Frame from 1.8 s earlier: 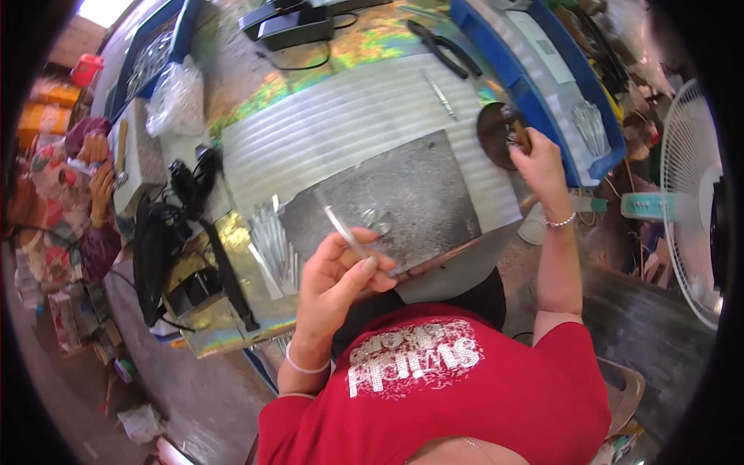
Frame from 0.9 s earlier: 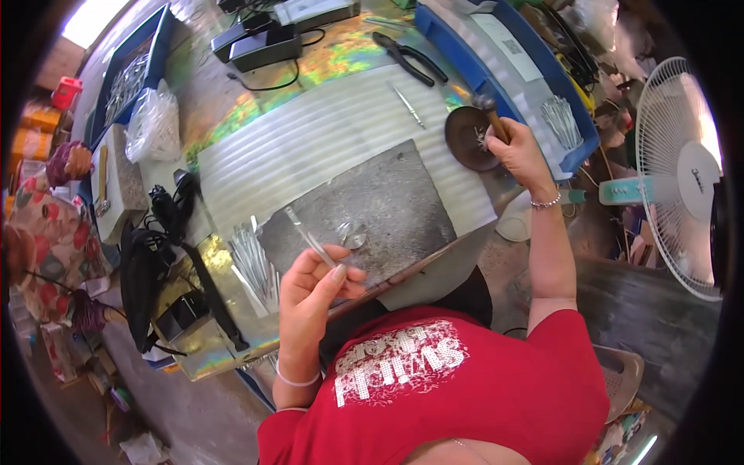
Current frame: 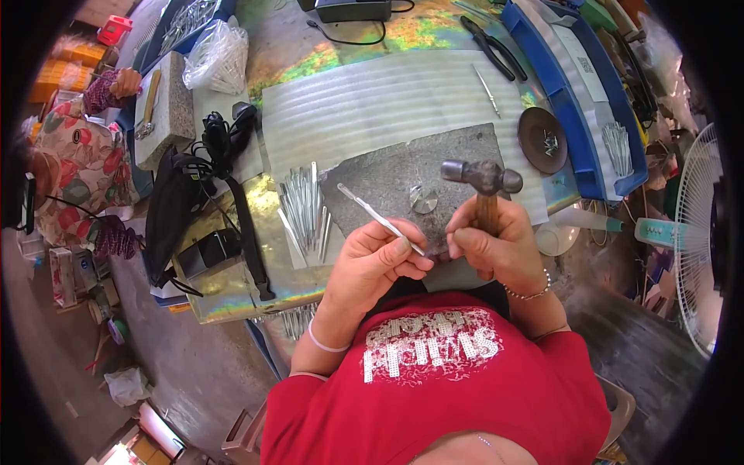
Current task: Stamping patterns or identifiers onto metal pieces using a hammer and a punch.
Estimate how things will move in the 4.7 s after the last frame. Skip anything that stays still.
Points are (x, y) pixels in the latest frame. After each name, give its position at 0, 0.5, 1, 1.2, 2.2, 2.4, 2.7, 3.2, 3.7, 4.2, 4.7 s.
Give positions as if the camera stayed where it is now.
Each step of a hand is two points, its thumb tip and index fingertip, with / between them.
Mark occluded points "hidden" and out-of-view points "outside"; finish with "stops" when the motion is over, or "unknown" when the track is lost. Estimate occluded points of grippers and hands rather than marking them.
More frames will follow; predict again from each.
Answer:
ball-peen hammer with wooden handle: (486, 198) (475, 219) (476, 217) (463, 204) (490, 182) (491, 183) (493, 184) (506, 181) (481, 193) (482, 261) (485, 288)
slim silver metal piece: (380, 220) (389, 220) (372, 241) (370, 230) (377, 202) (379, 206) (378, 206) (416, 238) (435, 228) (425, 217) (427, 214)
left hand: (397, 237)/(413, 230) (398, 238)/(412, 227) (411, 254)/(410, 240) (387, 245)/(392, 237) (407, 209)/(410, 207) (407, 208)/(409, 206) (407, 209)/(407, 205) (409, 223)/(422, 209) (420, 221)/(429, 212) (421, 217)/(425, 212) (425, 213)/(425, 210)
right hand: (458, 234)/(454, 228) (441, 262)/(440, 252) (439, 258)/(437, 245) (432, 254)/(432, 229) (467, 209)/(471, 196) (465, 210)/(469, 197) (466, 212)/(469, 195) (468, 222)/(461, 195) (493, 238)/(485, 196) (518, 270)/(511, 224) (516, 279)/(509, 235)

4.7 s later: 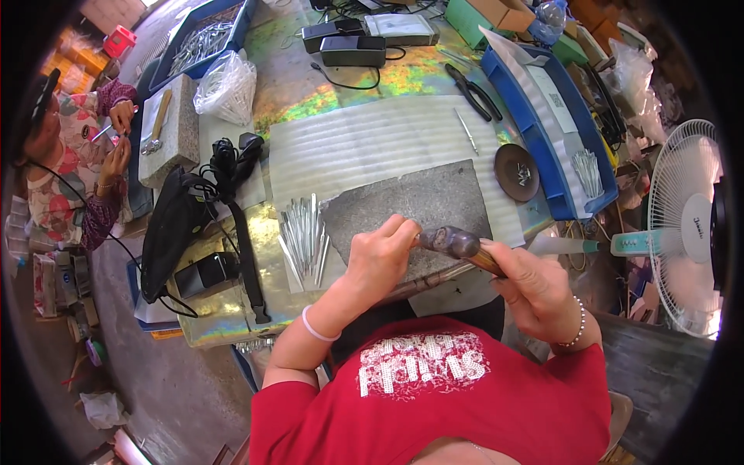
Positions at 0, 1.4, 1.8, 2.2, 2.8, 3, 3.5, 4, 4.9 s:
ball-peen hammer with wooden handle: (474, 252) (452, 212) (447, 219) stops
slim silver metal piece: (416, 239) (359, 207) (357, 214) (387, 229) (422, 254) (425, 260) (431, 267) (436, 269) (417, 306)
slim silver metal piece: (466, 131) (466, 131) (466, 131) (466, 112) (436, 267) (444, 254) (443, 256) (447, 257) (424, 305)
left hand: (414, 239)/(414, 235) (366, 208)/(386, 222) (386, 231)/(378, 205) (393, 232)/(404, 229) (420, 266)/(422, 252) (422, 273)/(423, 268) (429, 280)/(429, 274) (434, 285)/(430, 278) (409, 280)/(421, 293)
right hand: (498, 284)/(488, 241) (472, 242)/(467, 209) (475, 149)/(477, 136) (471, 119)/(471, 110) (441, 257)/(436, 253) (438, 264)/(439, 257) (438, 271)/(441, 258) (440, 268)/(445, 261) (426, 267)/(434, 277)

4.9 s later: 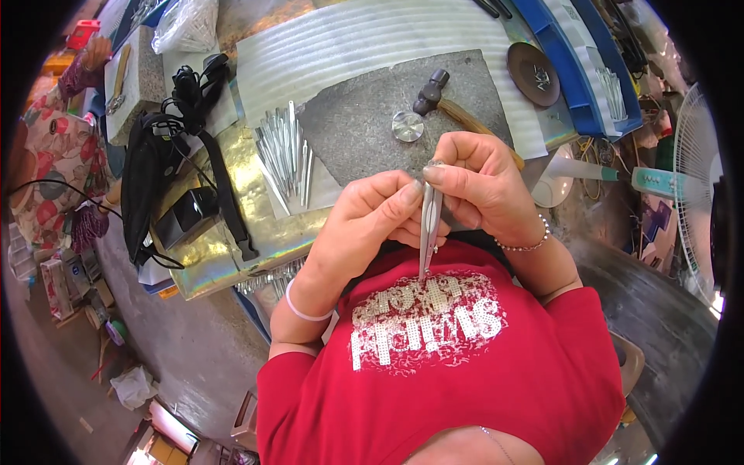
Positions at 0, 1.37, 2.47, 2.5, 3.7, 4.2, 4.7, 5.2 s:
slim silver metal piece: (425, 223) (419, 228) (409, 232) (409, 232) (419, 231) (401, 266) stops
slim silver metal piece: (435, 221) (424, 223) (415, 229) (415, 230) (457, 60) (467, 97) stops
left hand: (412, 188)/(430, 206) (403, 189)/(439, 204) (400, 213)/(430, 210) (400, 213)/(430, 210) (415, 255)/(426, 239) (397, 274)/(391, 272) (402, 282)/(400, 280) (403, 281)/(399, 276)
right hand: (434, 169)/(446, 184) (423, 176)/(432, 187) (412, 182)/(423, 194) (411, 183)/(422, 194) (461, 62)/(470, 57) (407, 279)/(413, 262) (406, 285)/(419, 269) (405, 279)/(415, 266)

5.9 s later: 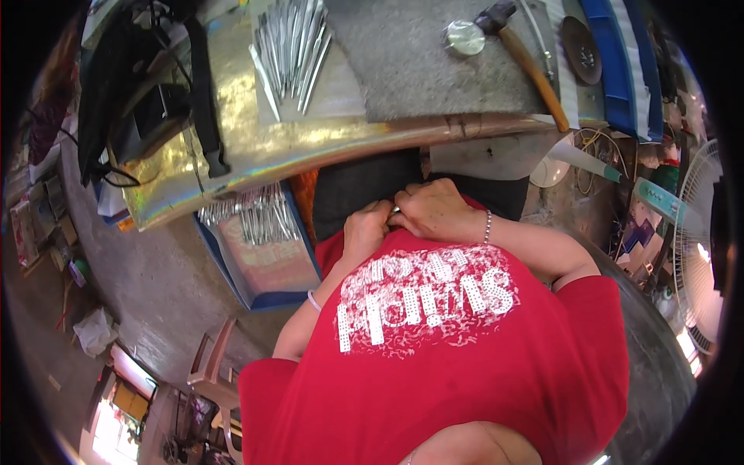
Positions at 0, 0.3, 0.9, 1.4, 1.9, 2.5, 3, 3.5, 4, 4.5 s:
slim silver metal piece: (395, 209) (367, 193) (411, 151) (446, 129) (462, 141) (478, 149) (462, 183) (459, 193) (458, 192) (462, 183)
slim silver metal piece: (538, 36) (538, 36) (569, 65) (474, 162) (493, 130) (515, 135) (482, 177) (475, 192) (474, 190) (475, 181)
left hand: (387, 220)/(388, 216) (359, 215)/(367, 200) (406, 141)/(438, 121) (440, 149)/(442, 133) (448, 159)/(450, 142) (462, 171)/(466, 150) (460, 160)/(457, 160) (459, 172)/(462, 165) (466, 206)/(461, 163) (471, 184)/(463, 153)
right hand: (395, 222)/(407, 207) (520, 135)/(522, 122) (559, 32)/(558, 27) (482, 136)/(481, 129) (476, 146)/(482, 127) (491, 149)/(499, 133) (477, 122)/(486, 134) (477, 120)/(482, 137) (477, 120)/(481, 137) (473, 110)/(483, 127)

